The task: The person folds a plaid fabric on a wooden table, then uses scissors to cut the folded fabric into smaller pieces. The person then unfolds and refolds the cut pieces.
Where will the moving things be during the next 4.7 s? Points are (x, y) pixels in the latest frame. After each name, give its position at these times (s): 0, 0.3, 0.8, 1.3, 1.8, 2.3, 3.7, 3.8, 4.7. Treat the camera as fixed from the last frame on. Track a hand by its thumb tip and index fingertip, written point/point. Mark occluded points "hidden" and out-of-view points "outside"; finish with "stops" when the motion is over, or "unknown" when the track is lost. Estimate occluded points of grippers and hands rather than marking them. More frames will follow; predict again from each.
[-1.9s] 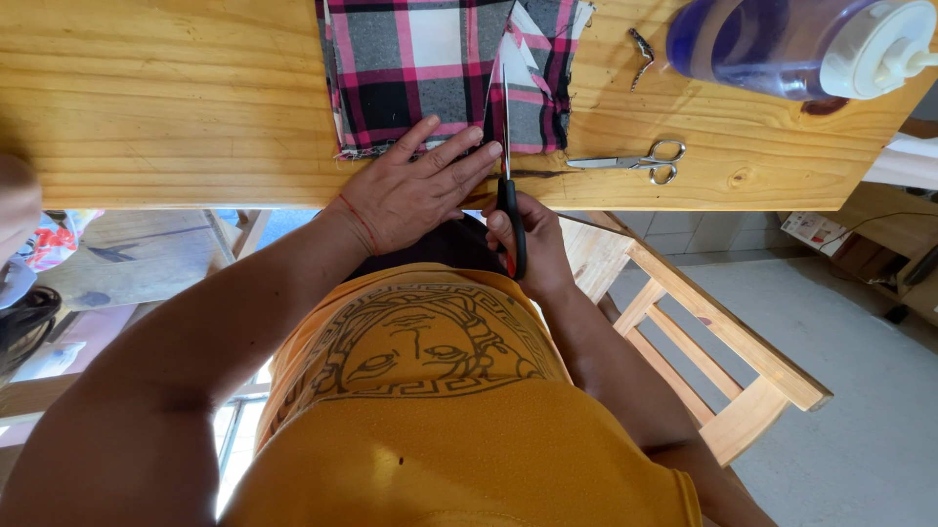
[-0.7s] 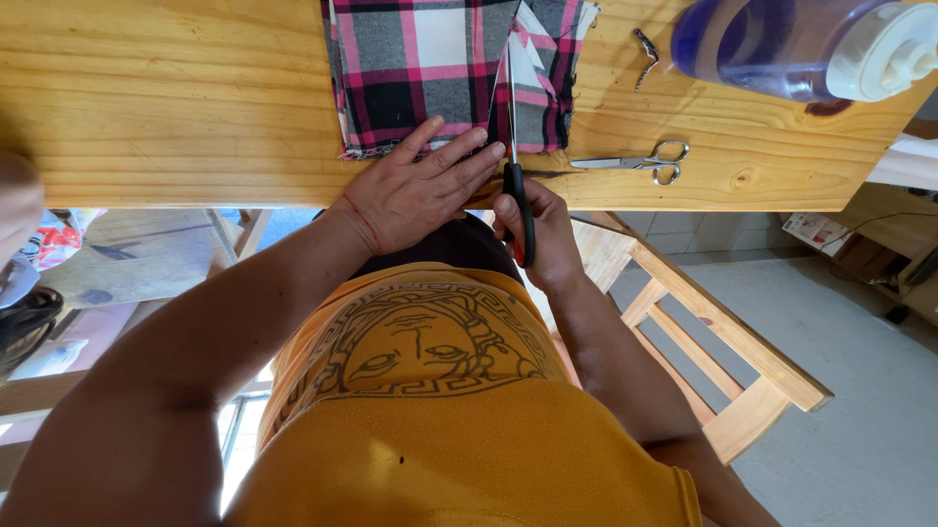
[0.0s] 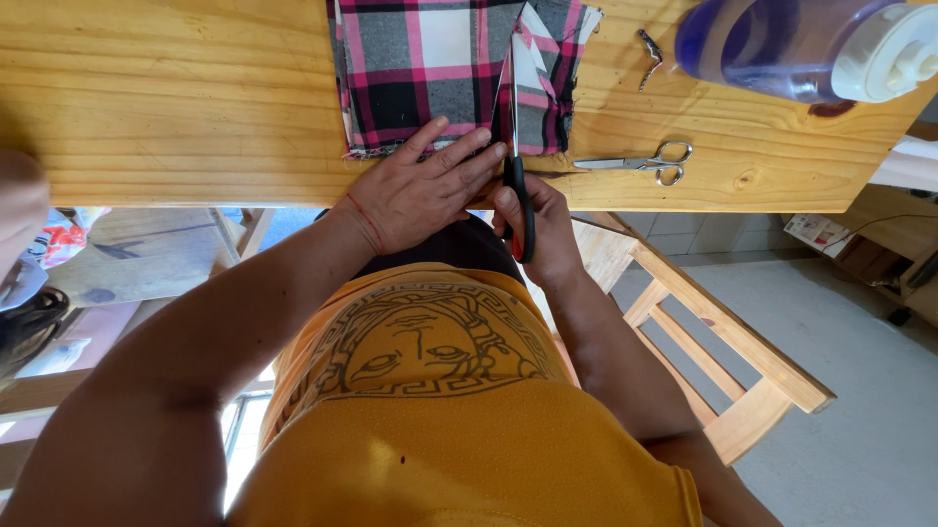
large scissors with black and red handles: (516, 154) (513, 152) (514, 153) (513, 151) (516, 150) (527, 199) (668, 73) (665, 77) (663, 79)
pink and black plaid fabric: (454, 73) (454, 73) (454, 73) (454, 73) (454, 73) (458, 72) (464, 51) (460, 56) (448, 53)
left hand: (477, 209)/(501, 163) (476, 209)/(499, 163) (477, 208)/(497, 164) (477, 210)/(498, 164) (479, 208)/(494, 169) (411, 131)/(427, 128) (407, 91)/(418, 91) (404, 84)/(417, 84) (423, 146)/(394, 155)
right hand: (497, 187)/(494, 199) (496, 183)/(491, 194) (495, 184)/(491, 194) (496, 180)/(490, 193) (500, 181)/(492, 192) (525, 240)/(508, 242) (668, 141)/(709, 89) (666, 147)/(701, 96) (458, 154)/(453, 142)

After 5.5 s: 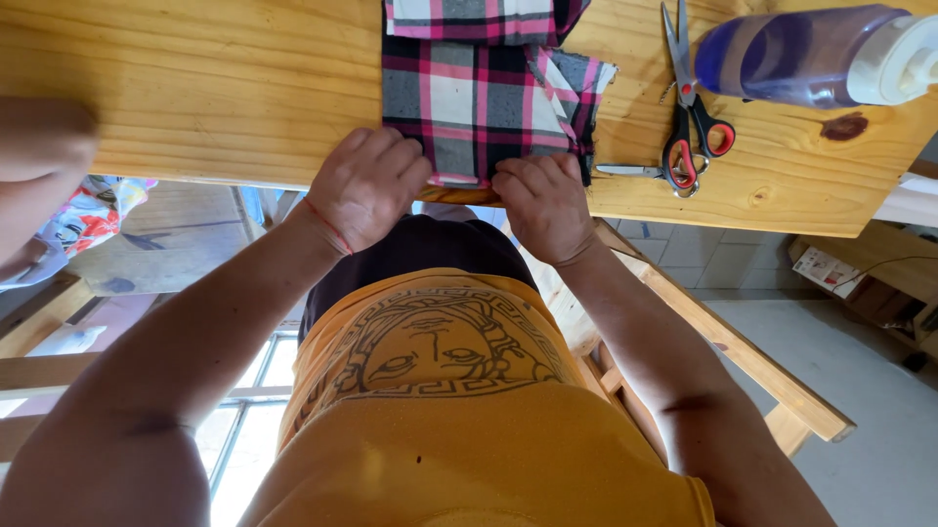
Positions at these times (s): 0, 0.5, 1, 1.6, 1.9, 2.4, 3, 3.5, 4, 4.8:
pink and black plaid fabric: (488, 94) (490, 78) (488, 73) (489, 39) (481, 9) (492, 34) (490, 44) (487, 58) stops
left hand: (419, 164)/(415, 171) (437, 95)/(426, 65) (411, 75)/(404, 53) (393, 86)/(389, 61) (383, 83)/(383, 68) (386, 82)/(383, 72) (389, 75)/(384, 63) (391, 85)/(386, 76) (381, 84)/(383, 78) (451, 197)/(460, 78)
right hand: (498, 181)/(494, 179) (522, 111)/(526, 110) (520, 86)/(534, 75) (513, 92)/(533, 74) (513, 94)/(539, 93) (533, 96)/(542, 89) (533, 104)/(543, 108) (531, 100)/(545, 106) (532, 85)/(541, 103) (462, 193)/(493, 85)

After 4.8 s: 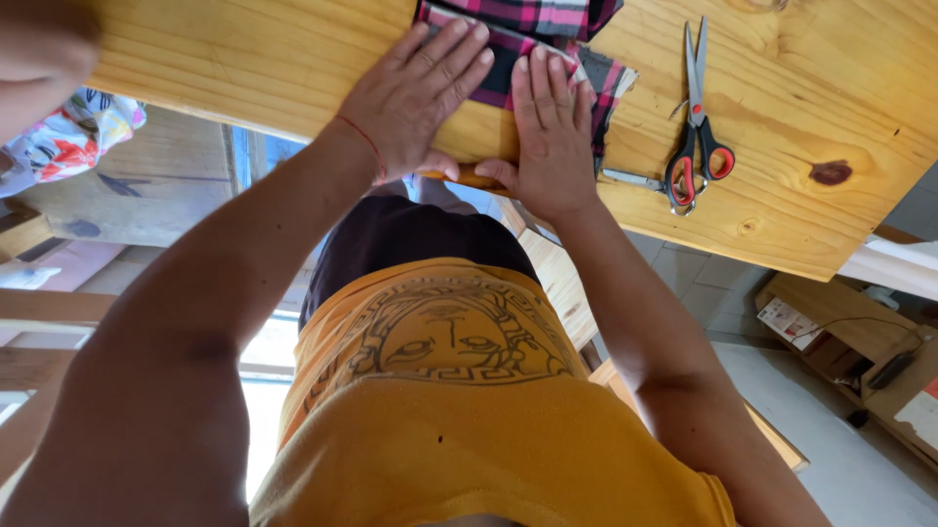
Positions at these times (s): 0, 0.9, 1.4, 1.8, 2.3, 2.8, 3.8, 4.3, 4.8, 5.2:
large scissors with black and red handles: (696, 117) (696, 117) (697, 118) (699, 120) (763, 94) (665, 145) (628, 131) (612, 124) stops
pink and black plaid fabric: (516, 51) (538, 74) (539, 60) (535, 56) (549, 43) (534, 93) (530, 87) stops
left hand: (461, 178)/(491, 58) (513, 132)/(567, 49) (519, 95)/(551, 52) (495, 50)/(520, 40) (502, 77)/(531, 53) (494, 145)/(506, 148) (529, 147)/(530, 140) (533, 157)/(542, 149) (553, 165)/(558, 142) (607, 198)/(566, 142)
right hand: (474, 175)/(521, 72) (719, 178)/(725, 147) (702, 184)/(719, 151) (693, 172)/(713, 150) (763, 175)/(768, 120) (717, 195)/(685, 169) (679, 155)/(646, 150) (655, 157)/(635, 138) (648, 155)/(633, 135) (637, 155)/(625, 139)

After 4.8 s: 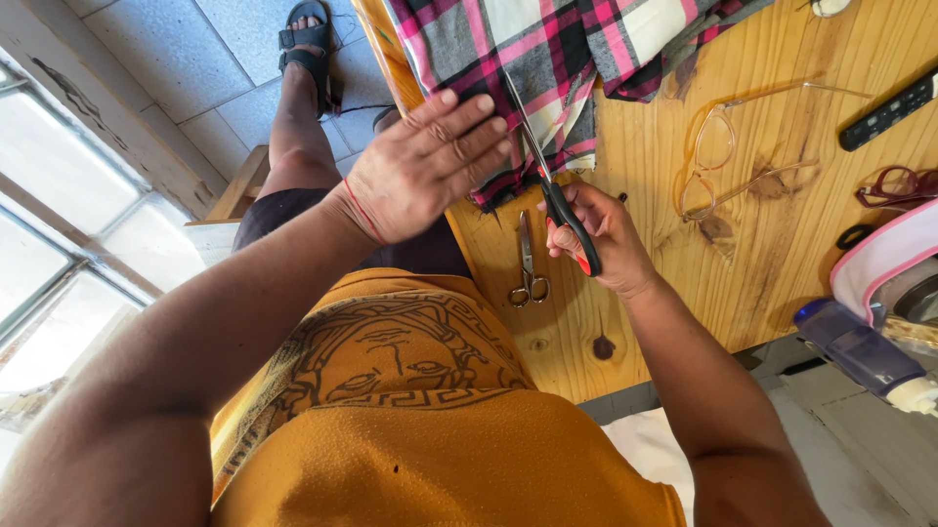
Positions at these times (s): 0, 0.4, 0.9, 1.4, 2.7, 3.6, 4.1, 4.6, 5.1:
large scissors with black and red handles: (547, 177) (543, 177) (543, 177) (540, 173) (535, 168) (533, 162) (531, 157) (531, 154) (527, 149)
left hand: (486, 162)/(514, 146) (494, 238)/(513, 156) (487, 238)/(506, 138) stops
right hand: (551, 235)/(551, 209) (546, 227)/(545, 206) (545, 228)/(542, 210) (547, 228)/(536, 209) (542, 223)/(533, 207) (536, 217)/(528, 204) (531, 212)/(526, 203) (528, 206)/(524, 201) (527, 201)/(522, 195)

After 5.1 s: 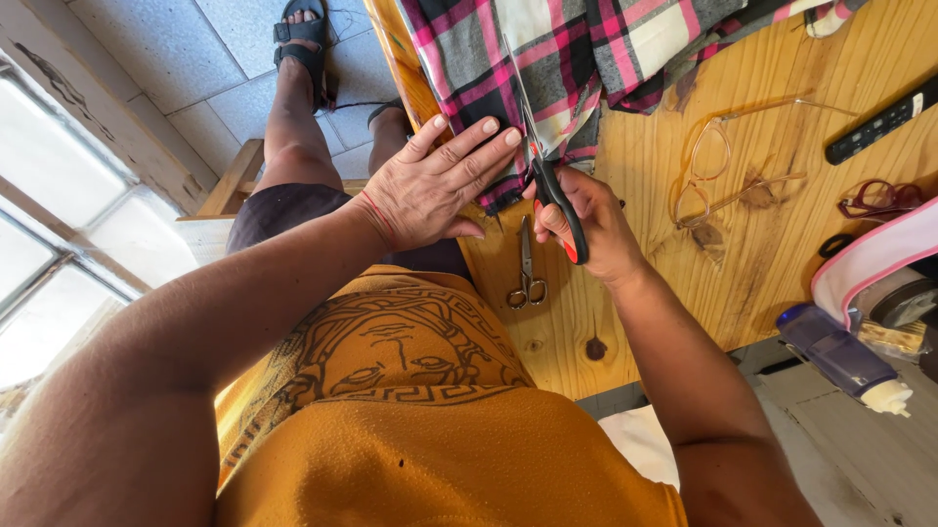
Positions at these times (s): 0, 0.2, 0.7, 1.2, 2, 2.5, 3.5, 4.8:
large scissors with black and red handles: (536, 154) (534, 148) (533, 144) (531, 136) (531, 125) (528, 119) (527, 104) (521, 80)
right hand: (536, 205)/(529, 199) (537, 201)/(528, 192) (531, 196)/(525, 190) (532, 188)/(521, 184) (539, 181)/(524, 173) (527, 174)/(518, 167) (526, 157)/(523, 156) (516, 134)/(515, 134)

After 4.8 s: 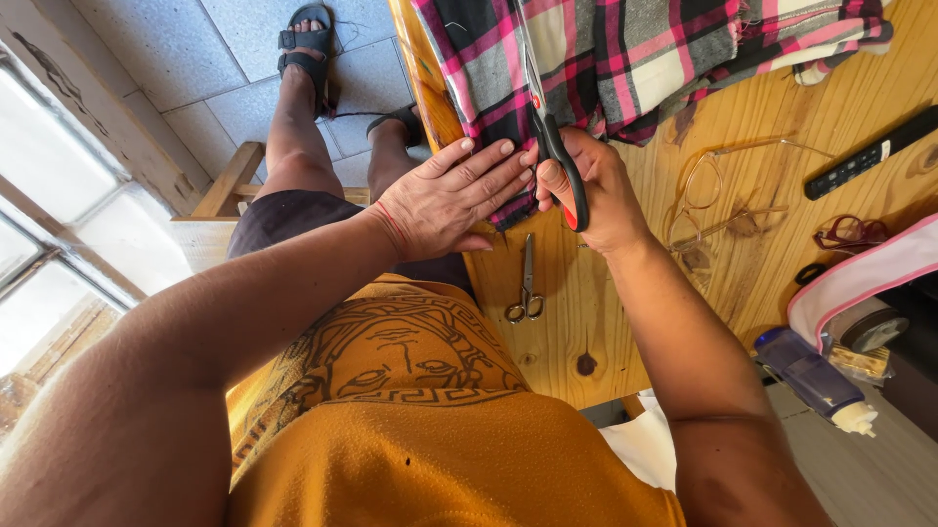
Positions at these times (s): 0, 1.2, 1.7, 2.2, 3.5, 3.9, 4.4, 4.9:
large scissors with black and red handles: (538, 107) (537, 79) (538, 67) (535, 56) (542, 34) (582, 182) (619, 236) (629, 294)
small folded plaid fabric strip: hidden hidden hidden hidden (472, 73) (498, 83) (492, 84) (515, 34)
left hand: (495, 250)/(531, 173) (494, 248)/(528, 174) (492, 247)/(528, 174) (489, 248)/(527, 175) (487, 250)/(529, 175) (432, 65)/(466, 4) (435, 19)/outside outside
right hand: (531, 157)/(528, 157) (533, 131)/(528, 136) (533, 123)/(529, 127) (537, 119)/(527, 120) (533, 101)/(529, 93) (556, 240)/(596, 216) (592, 283)/(628, 286) (617, 327)/(656, 309)

